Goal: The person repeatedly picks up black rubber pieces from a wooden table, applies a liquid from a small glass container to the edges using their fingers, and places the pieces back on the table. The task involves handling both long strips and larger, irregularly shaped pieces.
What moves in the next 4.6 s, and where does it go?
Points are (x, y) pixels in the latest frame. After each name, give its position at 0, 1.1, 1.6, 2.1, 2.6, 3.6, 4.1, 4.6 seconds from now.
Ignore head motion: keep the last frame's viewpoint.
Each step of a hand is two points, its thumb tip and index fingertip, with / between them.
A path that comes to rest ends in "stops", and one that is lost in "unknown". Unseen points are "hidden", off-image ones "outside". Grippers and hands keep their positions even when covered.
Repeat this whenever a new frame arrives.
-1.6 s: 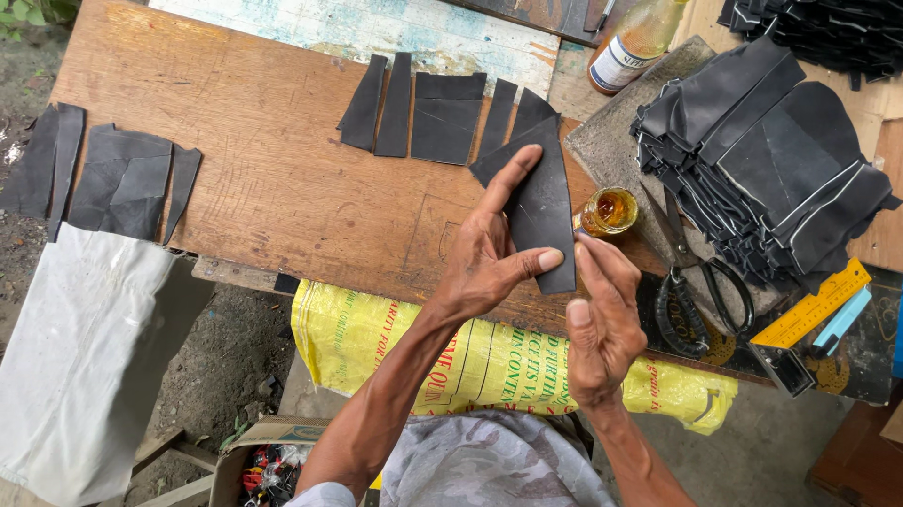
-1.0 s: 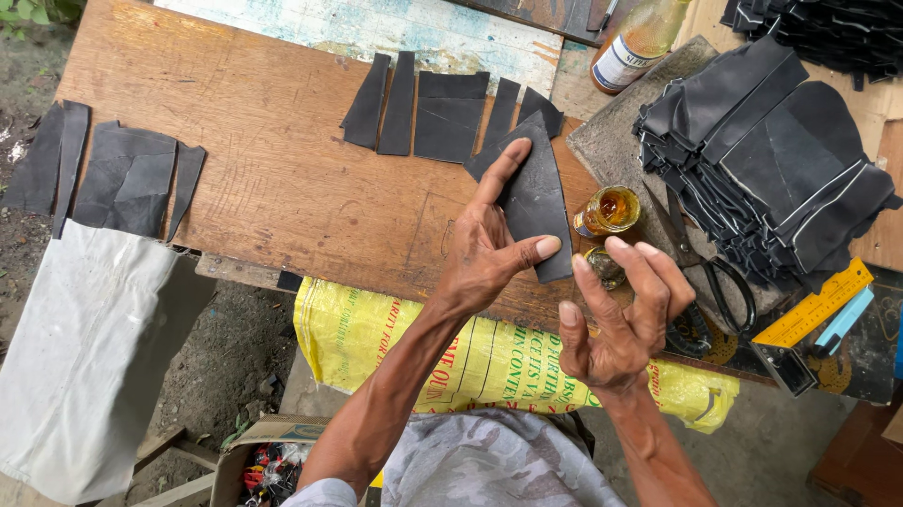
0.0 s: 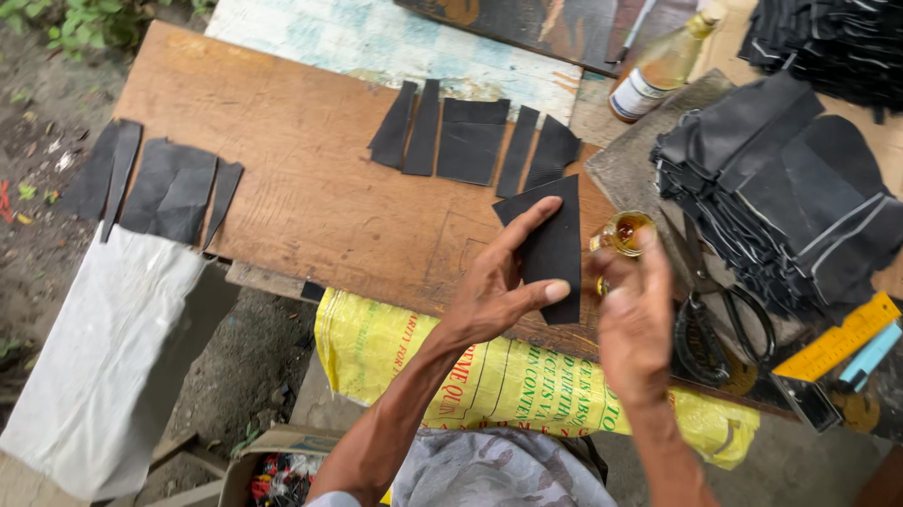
black flared rubber piece with notched edge: (550, 246) (243, 220) (231, 212) (251, 207) stops
black tapered rubber piece with pointed end: (745, 117) (745, 117) (745, 117) (745, 117) (745, 117) (771, 73) (645, 111) (523, 234)
left hand: (563, 294)/(552, 208) (251, 267)/(251, 245) (175, 245)/(201, 247) (232, 210)/(218, 169) (235, 169)/(234, 199) (770, 79)/(733, 58) (615, 144)/(633, 107) (524, 240)/(526, 205)
right hand: (611, 293)/(644, 226) (301, 266)/(260, 204) (283, 253)/(241, 187) (344, 293)/(351, 268) (743, 123)/(824, 35) (798, 116)/(864, 52) (784, 148)/(789, 104) (666, 247)/(634, 227)

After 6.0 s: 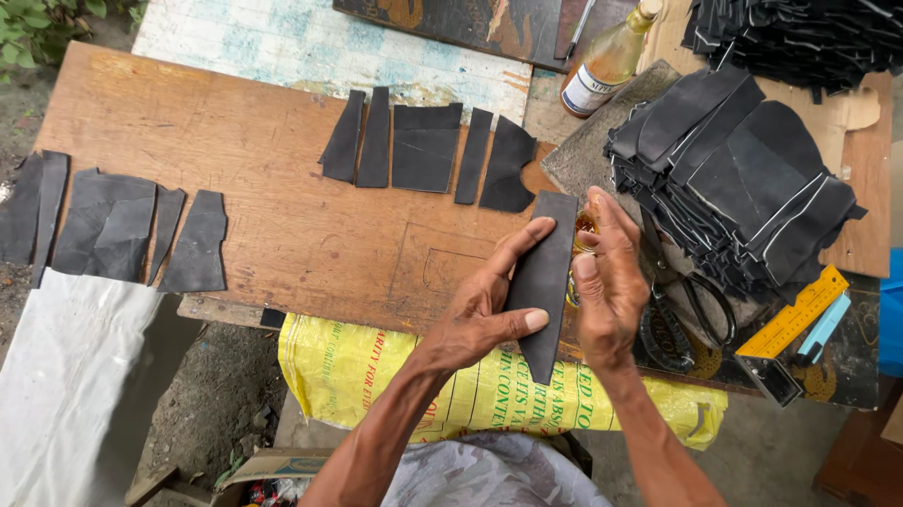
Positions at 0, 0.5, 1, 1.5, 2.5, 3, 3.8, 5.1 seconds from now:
black tapered rubber piece with pointed end: (543, 282) (535, 274) (525, 269) (516, 255) (520, 261) (545, 305) (403, 220) (55, 69)
left hand: (548, 323)/(549, 223) (542, 317)/(542, 214) (537, 310)/(533, 203) (533, 312)/(515, 189) (536, 306)/(524, 193) (532, 354)/(549, 233) (452, 254)/(395, 173) (84, 112)/(68, 96)
right hand: (583, 258)/(594, 209) (578, 277)/(575, 220) (572, 302)/(559, 243) (563, 324)/(552, 264) (575, 323)/(554, 258) (595, 272)/(595, 206) (470, 299)/(486, 264) (394, 280)/(396, 237)

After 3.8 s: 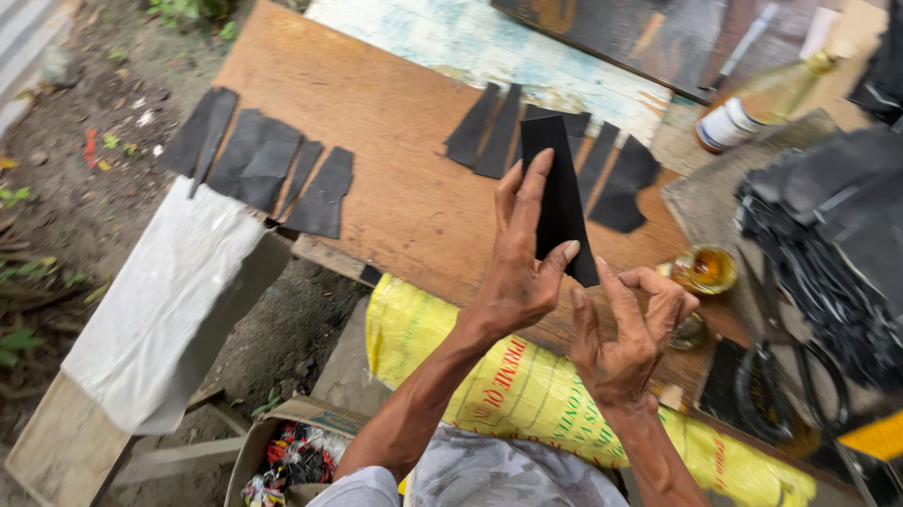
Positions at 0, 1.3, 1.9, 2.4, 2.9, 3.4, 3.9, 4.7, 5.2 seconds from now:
black tapered rubber piece with pointed end: (559, 197) (257, 22) (300, 36) stops
long narrow black rubber strip: (877, 189) (877, 189) (877, 189) (896, 188) outside (650, 267) (652, 290) (663, 290) (663, 276)
left hand: (569, 247)/(543, 156) (257, 60)/(249, 44) (587, 93)/(603, 79) (888, 192)/outside outside (658, 251)/(672, 218) (649, 307)/(674, 245) (662, 326)/(683, 232) (660, 311)/(675, 218)
right hand: (576, 294)/(601, 264) (488, 263)/(501, 222) outside (881, 260)/outside outside (730, 294)/(703, 273) (713, 294)/(713, 277) (708, 268)/(718, 219) (699, 285)/(700, 232)

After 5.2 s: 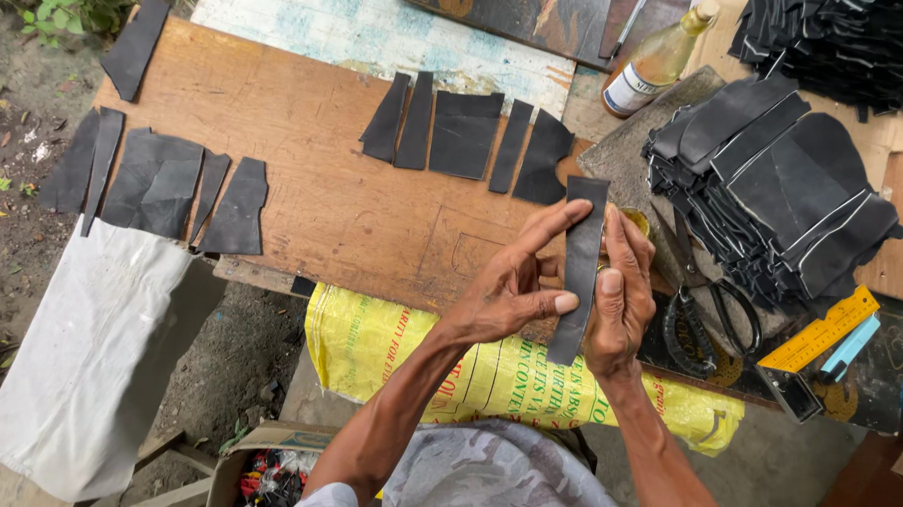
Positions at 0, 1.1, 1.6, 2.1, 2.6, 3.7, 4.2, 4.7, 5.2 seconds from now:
long narrow black rubber strip: (580, 269) (541, 224) (557, 246) (571, 298) (567, 293) (554, 240) (552, 256) stops
left hand: (578, 308)/(584, 207) (562, 268)/(531, 161) (561, 292)/(549, 184) (554, 345)/(582, 235) (534, 340)/(582, 236) (509, 221)/(481, 204) (541, 315)/(555, 259) (537, 290)/(548, 247) (544, 294)/(553, 237)
right hand: (613, 275)/(610, 218) (576, 320)/(573, 265) (590, 300)/(574, 244) (628, 263)/(626, 204) (599, 285)/(604, 234) (620, 280)/(674, 225) (672, 260)/(645, 230) (676, 267)/(643, 252) (669, 267)/(635, 253)

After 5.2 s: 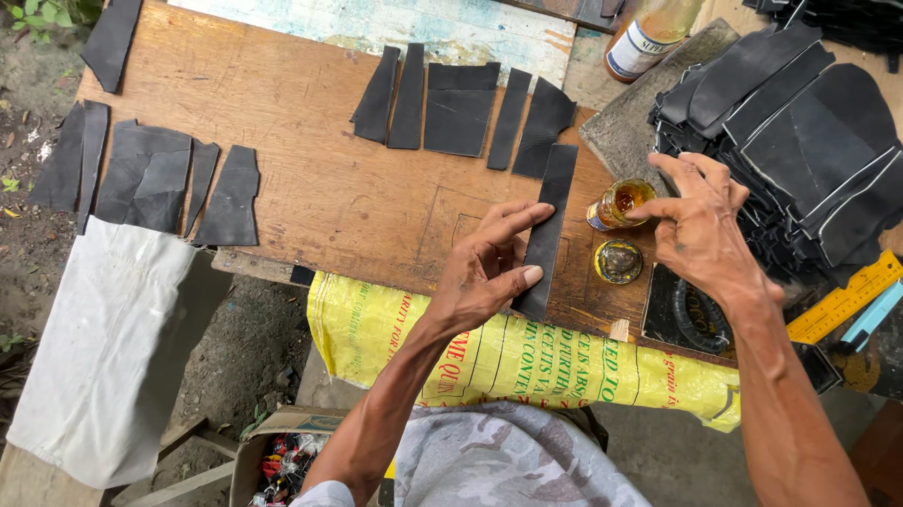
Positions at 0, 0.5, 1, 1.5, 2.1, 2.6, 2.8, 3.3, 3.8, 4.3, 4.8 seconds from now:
long narrow black rubber strip: (546, 230) (580, 241) (578, 244) (564, 223) (559, 204) (549, 189) (539, 184) (550, 203) (563, 223) (499, 198) (347, 275)
left hand: (540, 273)/(546, 211) (575, 293)/(581, 197) (574, 292)/(581, 195) (567, 272)/(563, 174) (567, 262)/(554, 159) (566, 253)/(534, 140) (560, 249)/(522, 136) (560, 275)/(544, 151) (565, 296)/(564, 166) (500, 201)/(474, 168) (313, 292)/(285, 264)
right hand: (670, 232)/(633, 220) (611, 242)/(624, 199) (603, 251)/(606, 211) (613, 267)/(593, 248) (581, 278)/(583, 227) (578, 287)/(575, 248) (588, 291)/(574, 258) (579, 273)/(575, 234) (587, 241)/(586, 200) (536, 264)/(580, 203) (437, 252)/(442, 177)

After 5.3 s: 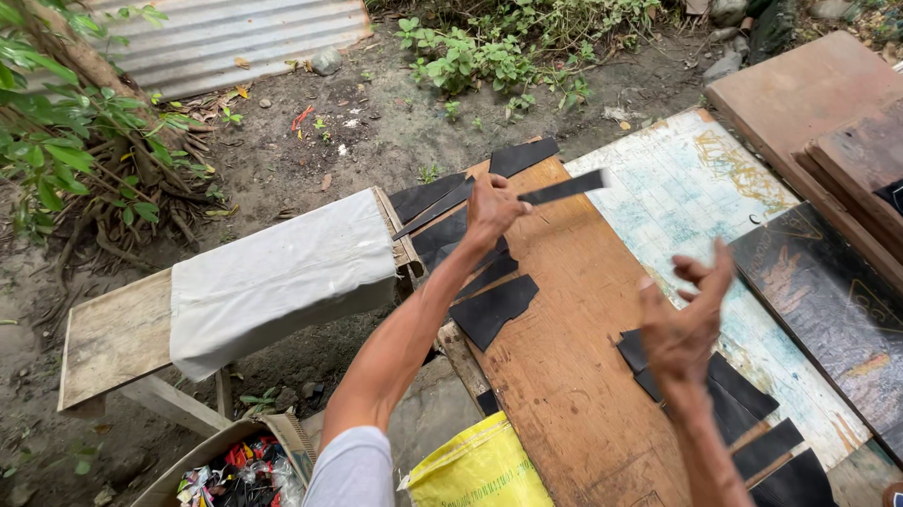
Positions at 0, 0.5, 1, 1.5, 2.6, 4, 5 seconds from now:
long narrow black rubber strip: (553, 190) (536, 164) (544, 161) (549, 163) outside stops
left hand: (529, 207)/(504, 184) (507, 182)/(483, 168) (504, 179)/(494, 166) (505, 191)/(500, 191) (790, 422)/(734, 443) outside outside
right hand: (646, 283)/(722, 241) (566, 356)/(595, 304) (567, 361)/(594, 310) (579, 334)/(601, 283) (715, 497)/(744, 460) outside outside

